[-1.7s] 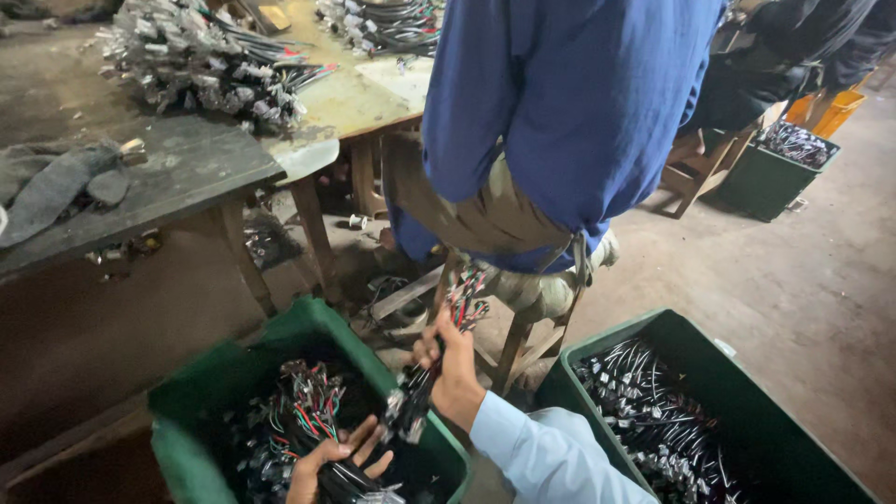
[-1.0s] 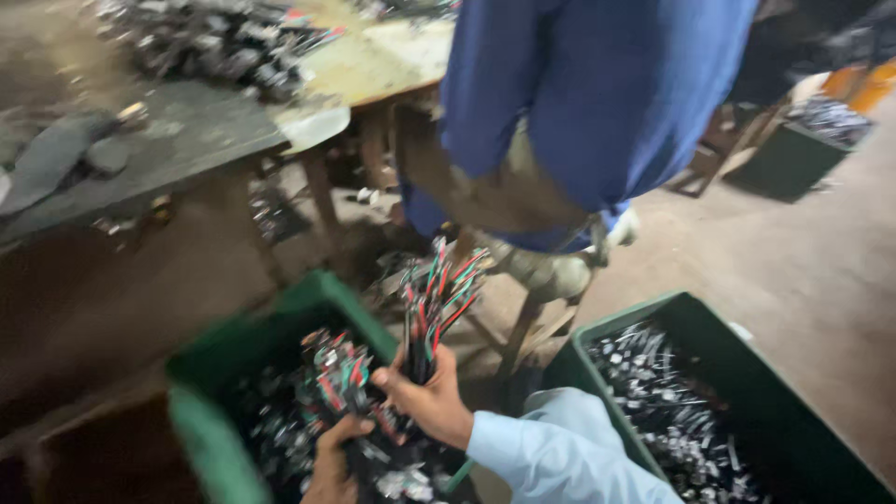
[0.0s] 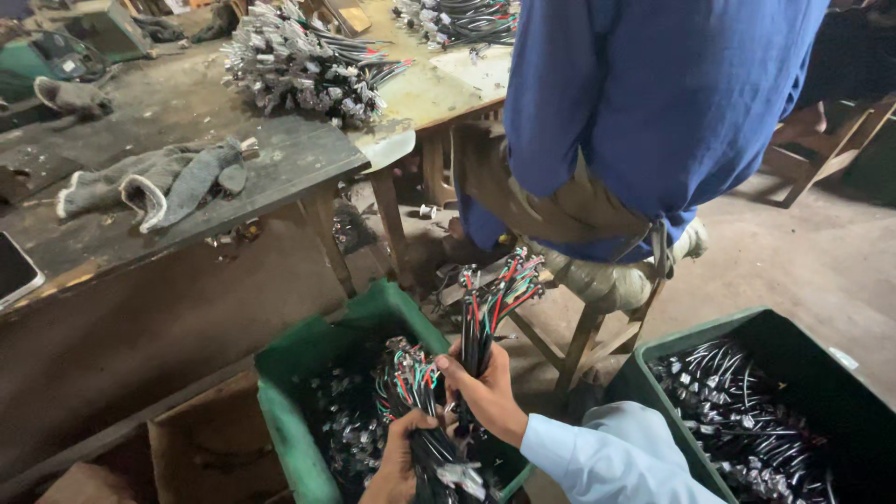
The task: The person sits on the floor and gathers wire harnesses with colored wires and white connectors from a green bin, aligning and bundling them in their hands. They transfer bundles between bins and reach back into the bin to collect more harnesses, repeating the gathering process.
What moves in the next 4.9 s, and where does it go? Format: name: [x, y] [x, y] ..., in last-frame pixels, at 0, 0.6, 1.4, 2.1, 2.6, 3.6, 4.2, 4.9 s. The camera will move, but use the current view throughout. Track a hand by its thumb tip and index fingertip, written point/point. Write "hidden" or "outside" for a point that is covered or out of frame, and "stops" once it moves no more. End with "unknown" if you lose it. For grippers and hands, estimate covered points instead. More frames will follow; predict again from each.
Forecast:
bundle of black wire harnesses: [424, 420] [334, 405] [357, 419] [367, 421] [350, 419] [365, 422] [367, 425] [403, 431]
bundle of black wire harnesses: [479, 336] [463, 403] [461, 404] [484, 396] [477, 400] [466, 412] [489, 374] [452, 390]
left hand: [429, 414]/[448, 407] [348, 390]/[344, 381] [371, 405]/[373, 392] [393, 412]/[387, 403] [375, 403]/[372, 394] [393, 411]/[383, 412] [380, 408]/[377, 399] [426, 412]/[421, 400]
right hand: [441, 360]/[449, 361] [488, 434]/[481, 415] [475, 435]/[473, 411] [479, 414]/[484, 392] [478, 425]/[468, 395] [461, 437]/[458, 408] [459, 386]/[477, 384] [427, 410]/[426, 406]

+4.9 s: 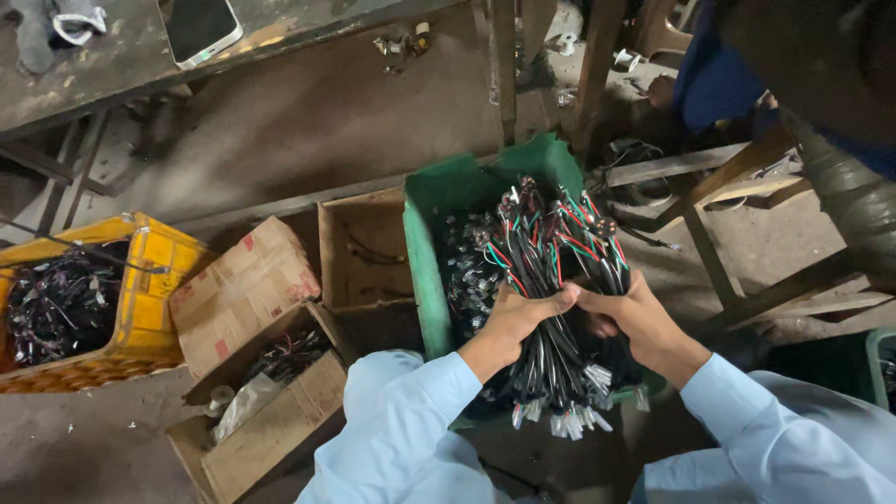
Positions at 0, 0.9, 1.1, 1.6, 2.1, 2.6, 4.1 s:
bundle of black wire harnesses: [540, 305] [524, 298] [532, 304] [530, 305] [495, 289] [511, 300] [495, 288]
bundle of black wire harnesses: [609, 287] [628, 283] [624, 280] [614, 280] [642, 271] [614, 308] [623, 290]
left hand: [573, 299]/[568, 282] [546, 279]/[546, 281] [557, 289]/[556, 289] [554, 296]/[558, 289] [517, 271]/[517, 265] [533, 279]/[535, 268] [514, 257]/[519, 259]
right hand: [573, 295]/[572, 291] [597, 265]/[607, 285] [582, 282]/[582, 278] [577, 287]/[576, 278] [630, 254]/[609, 266] [589, 298]/[591, 310] [594, 282]/[588, 282]

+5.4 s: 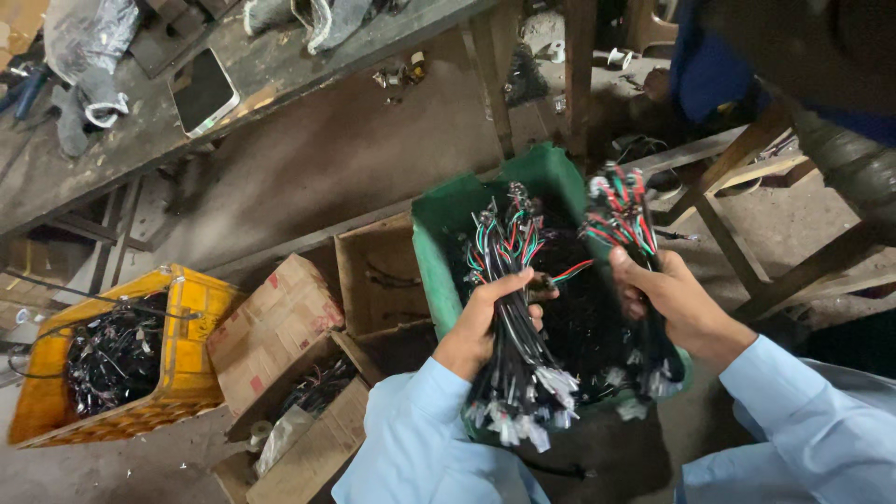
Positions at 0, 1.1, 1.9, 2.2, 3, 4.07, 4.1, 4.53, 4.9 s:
bundle of black wire harnesses: [511, 315] [521, 317] [520, 310] [491, 307] [503, 294] [519, 317] [521, 318] [547, 319] [547, 325]
bundle of black wire harnesses: [641, 287] [645, 282] [620, 317] [653, 277] [606, 322] [650, 304] [649, 306] [617, 305] [616, 312]
left hand: [522, 276]/[537, 280] [542, 293]/[531, 282] [523, 264]/[519, 272] [489, 264]/[513, 264] [529, 280]/[527, 275] [523, 282]/[528, 275] [526, 284]/[531, 275] [551, 295]/[572, 293] [551, 303]/[575, 302]
right hand: [608, 259]/[619, 282] [613, 290]/[604, 272] [605, 332]/[597, 316] [619, 308]/[626, 297] [588, 341]/[580, 323] [608, 291]/[624, 298] [605, 290]/[622, 297] [572, 312]/[570, 290] [570, 315]/[574, 302]

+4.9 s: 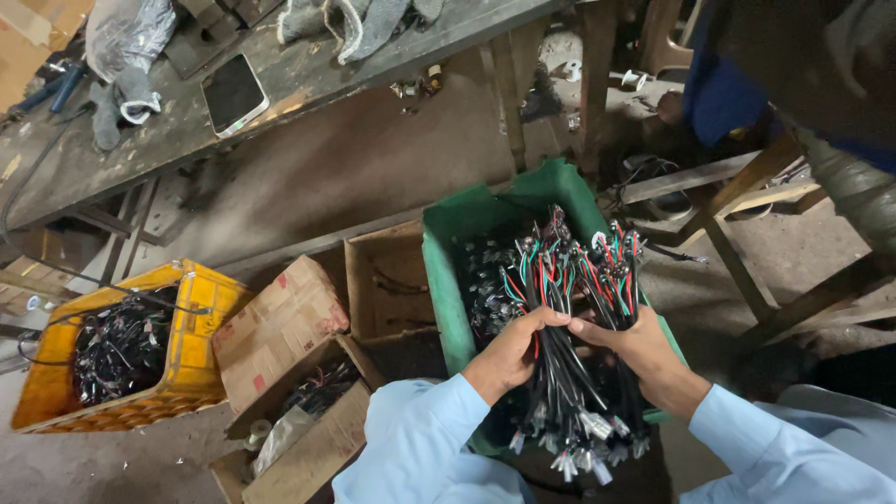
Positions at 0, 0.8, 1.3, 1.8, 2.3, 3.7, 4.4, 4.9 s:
bundle of black wire harnesses: [553, 339] [565, 337] [556, 329] [517, 329] [510, 315] [521, 302] [511, 324] [513, 328]
bundle of black wire harnesses: [623, 329] [625, 325] [619, 328] [674, 303] [659, 314] [619, 332] [615, 318] outside
left hand: [558, 316]/[582, 317] [575, 303]/[587, 310] [567, 290]/[577, 297] [520, 287]/[519, 289] [522, 280]/[530, 286] [553, 308]/[539, 290] [493, 276]/[498, 281] [501, 284]/[508, 262]
right hand: [577, 329]/[582, 317] [581, 320]/[585, 319] [586, 323]/[585, 311] [667, 269]/[649, 288] [629, 325]/[628, 311] [580, 330]/[585, 325] [588, 310]/[592, 302] outside

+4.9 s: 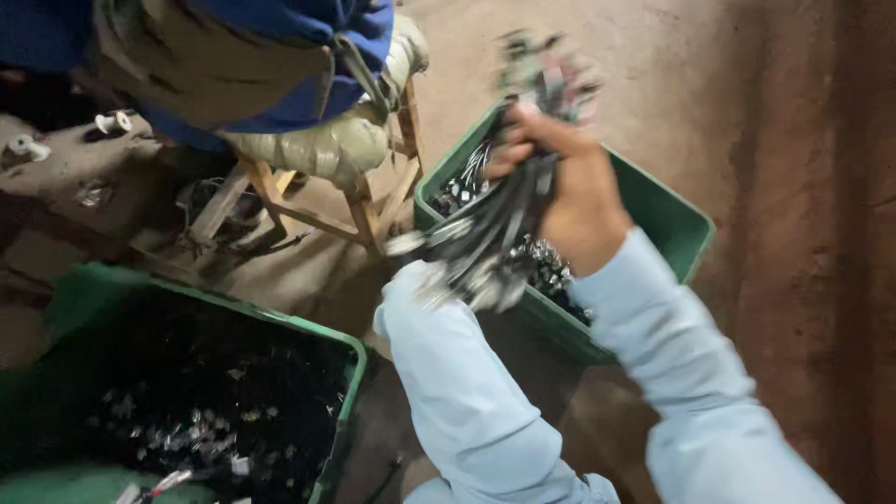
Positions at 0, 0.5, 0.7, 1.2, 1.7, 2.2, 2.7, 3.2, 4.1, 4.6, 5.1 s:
bundle of black wire harnesses: [154, 490] [64, 454] [23, 437] [157, 478] [133, 476] [126, 481] [120, 480] [151, 469] [119, 498] [140, 496] [149, 475]
bundle of black wire harnesses: [515, 189] [618, 283] hidden hidden hidden hidden hidden hidden hidden hidden hidden
small bundle of wire harnesses: hidden hidden hidden hidden [185, 411] [191, 388] [189, 405] [183, 406] [172, 407] [162, 401] [193, 401]
right hand: [532, 118]/[525, 121] [658, 239]/[670, 207] [559, 193]/[580, 168] [144, 480]/[110, 442] [154, 423]/[165, 436] [154, 377]/[174, 396] [155, 395]/[144, 409] [178, 438]/[181, 427] [156, 432]/[154, 433] [169, 421]/[157, 401] [158, 409]/[187, 412]

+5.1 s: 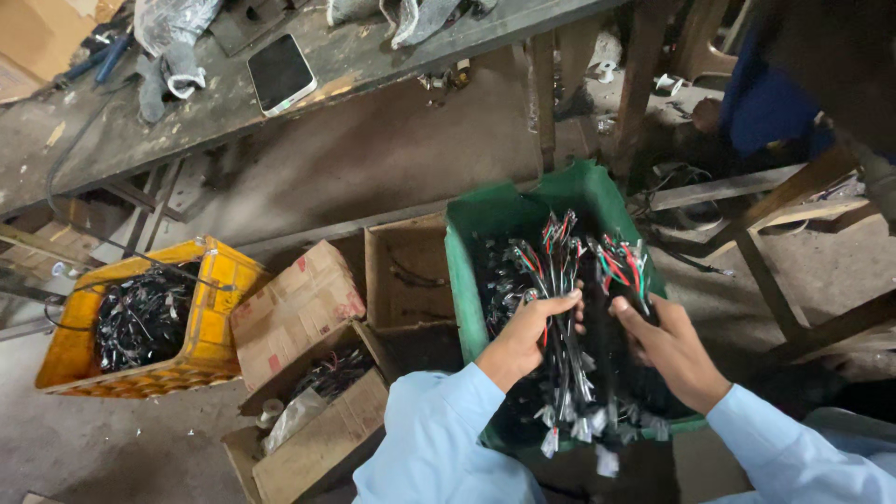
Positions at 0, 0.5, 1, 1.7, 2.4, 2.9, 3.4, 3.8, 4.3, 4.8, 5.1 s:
bundle of black wire harnesses: [563, 329] [538, 305] [546, 303] [552, 313] [564, 319] [574, 323] [567, 321] [571, 325] [559, 308] [575, 320] [574, 318]
small bundle of wire harnesses: [633, 322] [657, 309] [627, 316] [625, 323] [652, 348] [654, 311] [643, 326] [649, 314] [629, 345] [646, 322] [648, 323]
left hand: [578, 297]/[581, 289] [558, 277]/[558, 279] [552, 267]/[564, 271] [552, 271]/[574, 276] [571, 291]/[580, 285] [599, 307]/[591, 294] [587, 293]/[588, 291] [596, 304]/[594, 301] [582, 290]/[581, 285] [590, 292]/[589, 294] [598, 299]/[594, 298]
right hand: [615, 304]/[618, 322] [631, 309]/[631, 320] [620, 331]/[626, 315] [618, 340]/[620, 323] [631, 298]/[636, 319] [619, 307]/[610, 305] [618, 297]/[617, 318] [622, 306]/[619, 311] [598, 332]/[600, 339] [610, 320]/[608, 317] [605, 327]/[607, 315]

